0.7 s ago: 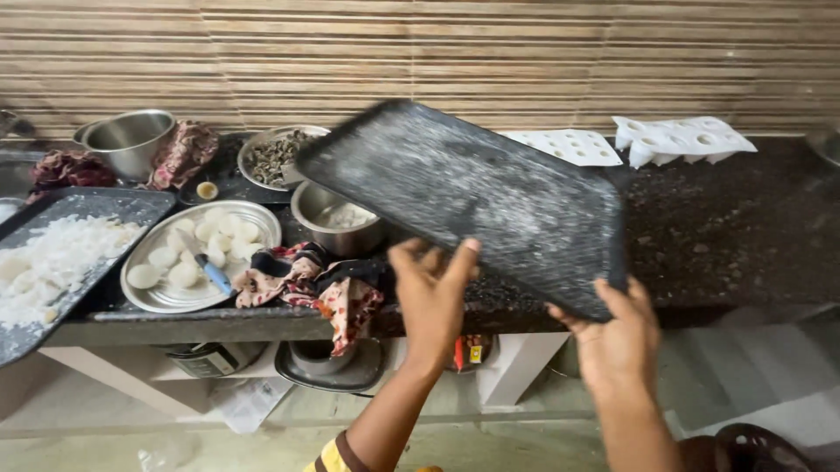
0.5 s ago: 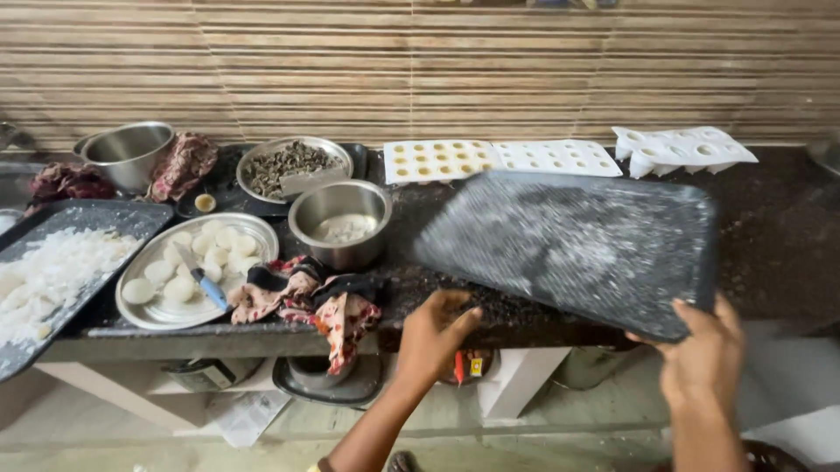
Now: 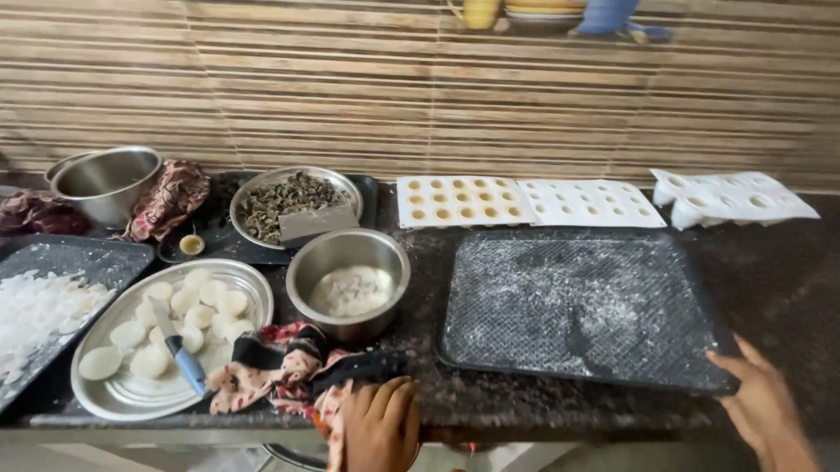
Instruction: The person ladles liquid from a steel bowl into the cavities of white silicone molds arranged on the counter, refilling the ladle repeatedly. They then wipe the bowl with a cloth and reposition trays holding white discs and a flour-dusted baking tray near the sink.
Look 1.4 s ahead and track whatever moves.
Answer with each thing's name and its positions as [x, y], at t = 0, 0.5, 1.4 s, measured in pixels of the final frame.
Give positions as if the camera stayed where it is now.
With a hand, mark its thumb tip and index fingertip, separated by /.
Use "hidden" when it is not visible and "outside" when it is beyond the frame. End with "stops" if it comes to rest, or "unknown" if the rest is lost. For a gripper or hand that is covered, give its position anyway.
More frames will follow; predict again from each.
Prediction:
flour-dusted black baking tray: [577, 308] [524, 317] [488, 311]
left hand: [413, 402]/[414, 382] [374, 364]/[374, 352] [361, 342]/[349, 342]
right hand: [719, 357]/[720, 339] [644, 361]/[639, 347] [606, 303]/[606, 306]

